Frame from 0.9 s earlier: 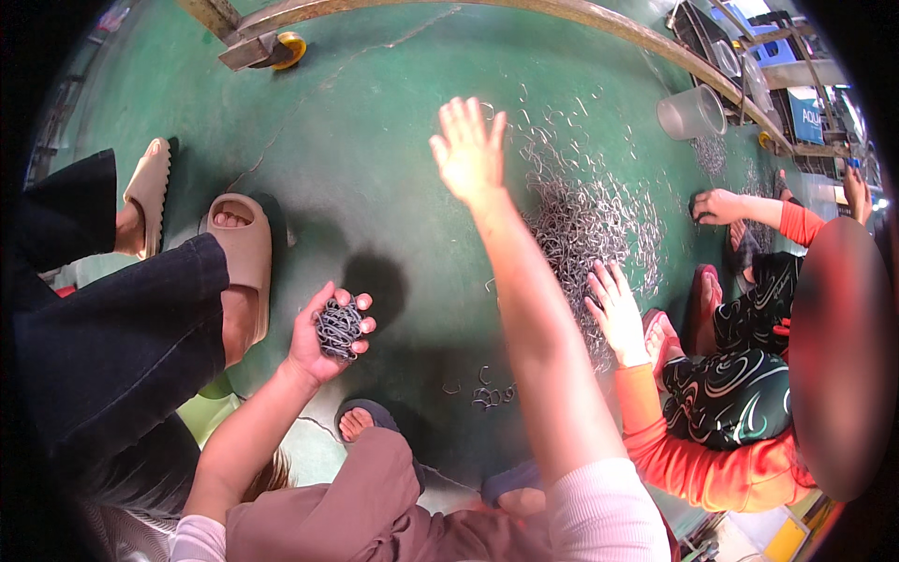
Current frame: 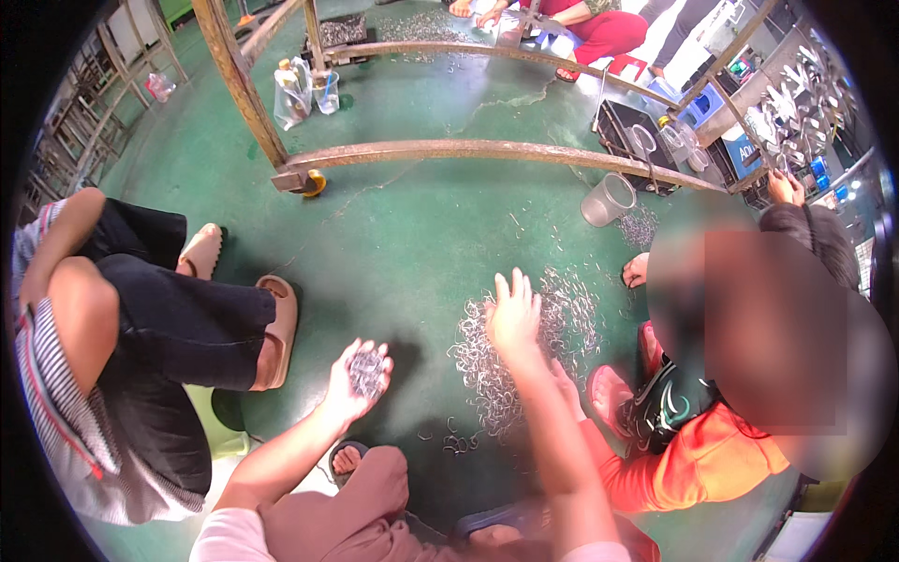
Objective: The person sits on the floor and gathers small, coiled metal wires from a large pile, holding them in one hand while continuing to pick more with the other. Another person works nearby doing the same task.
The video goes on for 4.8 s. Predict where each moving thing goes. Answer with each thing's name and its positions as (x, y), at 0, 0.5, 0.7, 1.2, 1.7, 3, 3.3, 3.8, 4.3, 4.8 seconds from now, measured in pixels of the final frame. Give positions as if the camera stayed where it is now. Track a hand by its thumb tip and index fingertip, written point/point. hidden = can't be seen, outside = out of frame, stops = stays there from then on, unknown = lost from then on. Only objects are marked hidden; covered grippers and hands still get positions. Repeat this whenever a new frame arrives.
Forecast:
handful of curved metal wires: (367, 372) (456, 83) (505, 94) (532, 106) (488, 108) (484, 122) hidden hidden hidden hidden
clear plastic cup: (608, 200) (608, 200) (608, 200) (608, 200) (608, 200) (507, 128) (521, 138) (548, 145) (570, 121) (570, 121)
left hand: (358, 339)/(366, 347) (427, 69)/(447, 52) (478, 82)/(495, 68) (517, 93)/(534, 85) (479, 92)/(493, 88) (475, 91)/(489, 94) (517, 100)/(524, 119) (478, 102)/(482, 112) (445, 144)/(444, 138) (509, 137)/(509, 125)
right hand: (490, 304)/(503, 277) (637, 485)/(653, 444) (678, 559)/(675, 534) (672, 516)/(673, 483) (555, 253)/(555, 243) (511, 140)/(519, 136) (510, 148)/(518, 145) (546, 146)/(554, 150) (561, 147)/(566, 138) (560, 150)/(560, 145)

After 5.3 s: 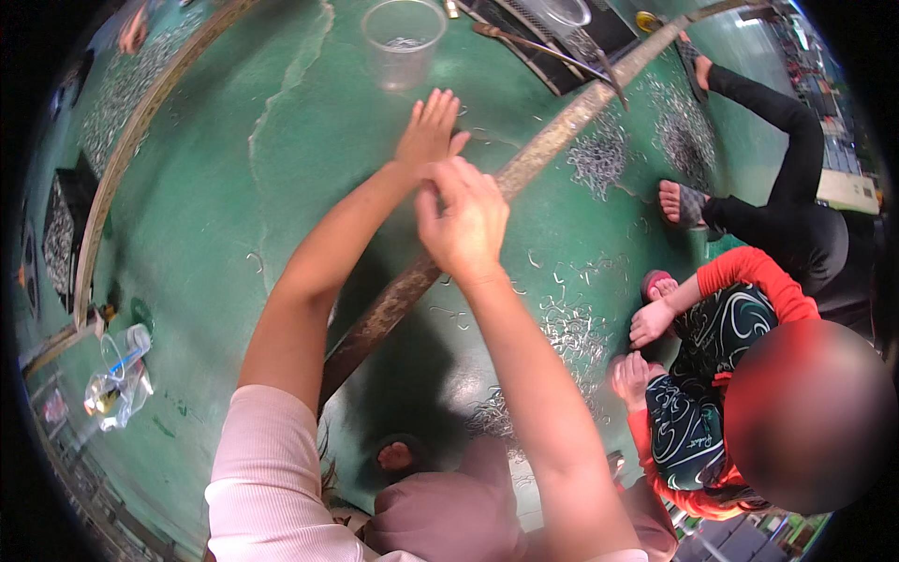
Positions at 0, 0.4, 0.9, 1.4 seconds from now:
left hand: (471, 149)/(466, 111) (454, 254)/(467, 224) (402, 292)/(422, 262) (253, 269)/(227, 248)
right hand: (434, 190)/(431, 179) (427, 188)/(424, 178) (432, 185)/(427, 172) (467, 341)/(464, 321)

